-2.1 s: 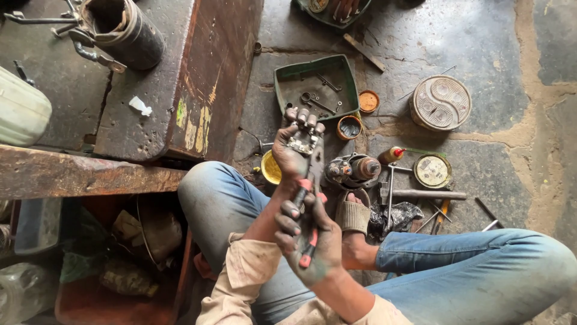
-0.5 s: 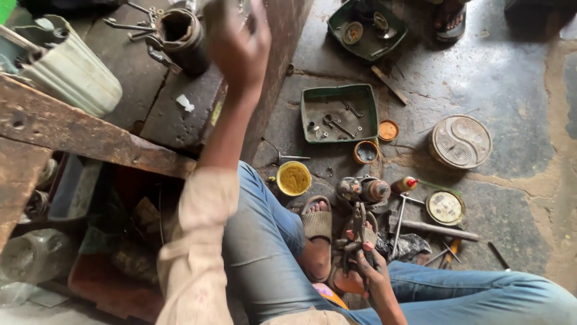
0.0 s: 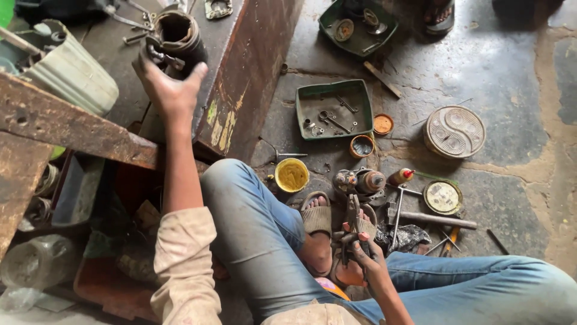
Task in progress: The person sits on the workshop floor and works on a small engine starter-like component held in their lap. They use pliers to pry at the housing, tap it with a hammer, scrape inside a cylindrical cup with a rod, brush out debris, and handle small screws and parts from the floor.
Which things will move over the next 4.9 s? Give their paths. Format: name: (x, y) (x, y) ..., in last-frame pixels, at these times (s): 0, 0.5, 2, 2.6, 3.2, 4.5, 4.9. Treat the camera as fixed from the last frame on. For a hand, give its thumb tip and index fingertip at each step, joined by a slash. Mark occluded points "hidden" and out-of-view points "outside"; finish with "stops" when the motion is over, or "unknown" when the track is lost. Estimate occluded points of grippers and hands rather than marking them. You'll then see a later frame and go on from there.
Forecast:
pliers with red and black handles: (354, 230) (351, 232) (350, 216) (349, 224) (340, 231) (337, 225) (339, 231)
dark cylindrical field coil housing: (179, 43) (194, 37) (305, 194) (304, 196) (304, 196) (310, 195) (314, 200)
left hand: (203, 69)/(148, 44) (213, 60)/(153, 30) (300, 200)/(315, 178) (303, 203)/(318, 184) (312, 199)/(316, 180) (320, 205)/(314, 174) (322, 216)/(324, 181)
right hand: (355, 243)/(345, 239) (349, 249)/(344, 234) (351, 235)/(350, 212) (347, 236)/(353, 223) (335, 250)/(332, 242) (337, 245)/(341, 237) (338, 247)/(341, 238)

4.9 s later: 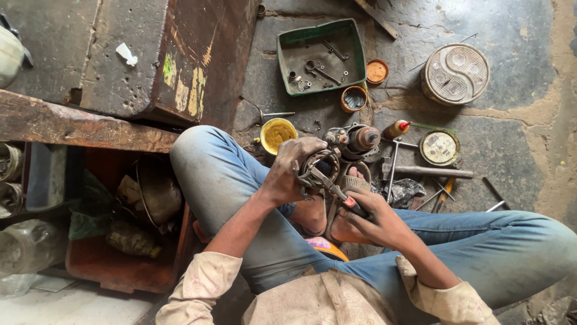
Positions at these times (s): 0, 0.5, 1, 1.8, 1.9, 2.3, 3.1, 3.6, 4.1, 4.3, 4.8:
pliers with red and black handles: (343, 196) (343, 190) (342, 196) (342, 191) (342, 191) (349, 187) (350, 194) (350, 196) (352, 183) stops
left hand: (323, 182)/(323, 144) (321, 183)/(329, 150) (318, 184)/(329, 153) (304, 166)/(316, 139) (302, 166)/(316, 140) (314, 178)/(315, 145) (313, 176)/(324, 149) (311, 176)/(328, 147) (314, 185)/(323, 142) (320, 190)/(325, 146) (322, 198)/(322, 152)
right hand: (342, 213)/(344, 203) (345, 209)/(354, 200) (338, 214)/(343, 208) (345, 206)/(350, 201) (346, 202)/(351, 196) (350, 205)/(353, 203) (347, 210)/(353, 212) (365, 200)/(346, 205) (358, 205)/(353, 183) (362, 201)/(358, 178) (363, 194)/(361, 182)

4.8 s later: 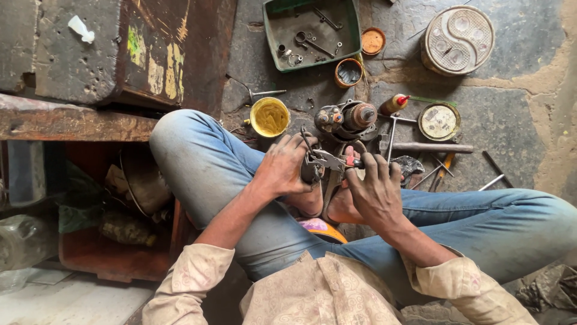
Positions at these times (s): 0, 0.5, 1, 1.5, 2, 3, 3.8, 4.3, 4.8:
pliers with red and black handles: (344, 165) (343, 165) (339, 164) (340, 168) (344, 178) (344, 187) (348, 169) (297, 122) (298, 132)
dark cylindrical field coil housing: (303, 163) (303, 166) (302, 164) (304, 161) (306, 160) (311, 158) (276, 124) (264, 118) (263, 116)
small carbon brush with wire lead: hidden hidden hidden hidden hidden hidden (313, 124) (293, 82) (297, 101)
left hand: (314, 186)/(314, 137) (312, 188)/(313, 142) (308, 188)/(310, 139) (315, 183)/(312, 135) (315, 176)/(322, 136) (320, 169)/(325, 136) (301, 134)/(267, 97) (269, 123)/(254, 92) (279, 123)/(254, 90)
right hand: (357, 181)/(354, 169) (353, 183)/(357, 170) (359, 176)/(362, 172) (350, 185)/(355, 172) (342, 201)/(341, 191) (371, 198)/(357, 207) (346, 187)/(351, 185) (293, 121)/(302, 117) (295, 132)/(313, 116)

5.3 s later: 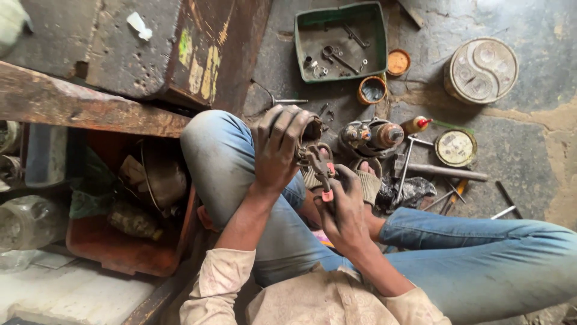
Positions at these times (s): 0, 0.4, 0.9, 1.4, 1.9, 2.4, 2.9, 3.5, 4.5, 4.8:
pliers with red and black handles: (325, 178) (328, 180) (339, 181) (356, 179) (453, 159) (412, 194) stops
dark cylindrical field coil housing: (299, 132) (300, 136) (302, 143) (304, 145) (297, 136) (279, 128) (279, 123) (277, 125) (323, 123) (346, 113)
starter motor armature and solenoid assembly: (371, 136) (371, 136) (371, 136) (371, 136) (371, 136) (371, 136) (378, 127) (339, 38) (349, 60) (349, 60)
T-handle socket wrench: (406, 164) (406, 164) (406, 164) (406, 164) (406, 164) (406, 164) (406, 164) (406, 164) (406, 164) (428, 168)
left hand: (313, 137)/(304, 112) (309, 140)/(312, 118) (319, 142)/(322, 123) (320, 144)/(326, 127) (320, 151)/(292, 111) (305, 141)/(273, 106) (305, 139)/(273, 105) (296, 132)/(288, 114) (318, 128)/(327, 111) (350, 140)/(348, 88)
right hand: (320, 199)/(324, 177) (326, 197)/(338, 181) (344, 198)/(347, 174) (363, 202)/(365, 156) (430, 159)/(437, 155) (402, 157)/(427, 156) (352, 152)/(351, 138) (337, 25)/(345, 33) (405, 173)/(429, 164) (424, 158)/(415, 169)

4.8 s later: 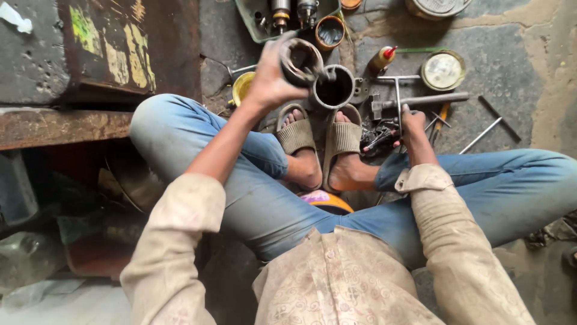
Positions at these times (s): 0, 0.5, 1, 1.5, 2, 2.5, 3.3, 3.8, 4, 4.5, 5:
dark cylindrical field coil housing: (300, 63) (299, 87) (292, 86) (296, 91) (295, 90) (296, 92) (300, 98) (299, 100) (298, 101) (303, 97) (299, 100)
T-handle socket wrench: (398, 101) (429, 86) (412, 84) (361, 104) (362, 103) (361, 102) (352, 106) (344, 103) (343, 99) (350, 96) (379, 94)
left hand: (311, 92)/(295, 35) (321, 100)/(294, 65) (301, 110)/(285, 70) (290, 103)/(296, 62) (292, 109)/(293, 60) (285, 103)/(300, 66) (293, 109)/(308, 73) (290, 105)/(302, 76) (288, 109)/(301, 78) (291, 107)/(307, 74) (291, 112)/(308, 76)
right hand: (397, 93)/(391, 106) (415, 92)/(410, 90) (404, 110)/(401, 114) (370, 134)/(372, 138) (371, 134)/(372, 141) (370, 133)/(367, 141) (365, 137)/(365, 145) (357, 133)/(353, 140) (353, 127)/(350, 126) (358, 128)/(353, 137) (380, 126)/(374, 136)

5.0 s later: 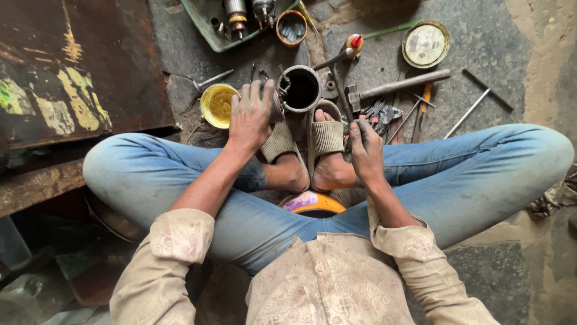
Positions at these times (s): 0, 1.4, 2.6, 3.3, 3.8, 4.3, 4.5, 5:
T-handle socket wrench: (343, 92) (314, 123) (312, 127) (309, 129) (314, 129) stops
left hand: (260, 119)/(270, 81) (263, 117)/(268, 90) (262, 123)/(268, 91) (266, 125)/(268, 91) (269, 126)/(269, 91) (273, 127)/(271, 90) (271, 127)/(269, 90) (267, 126)/(266, 91)
right hand: (352, 123)/(348, 132) (332, 147)/(334, 151) (329, 151)/(332, 152) stops

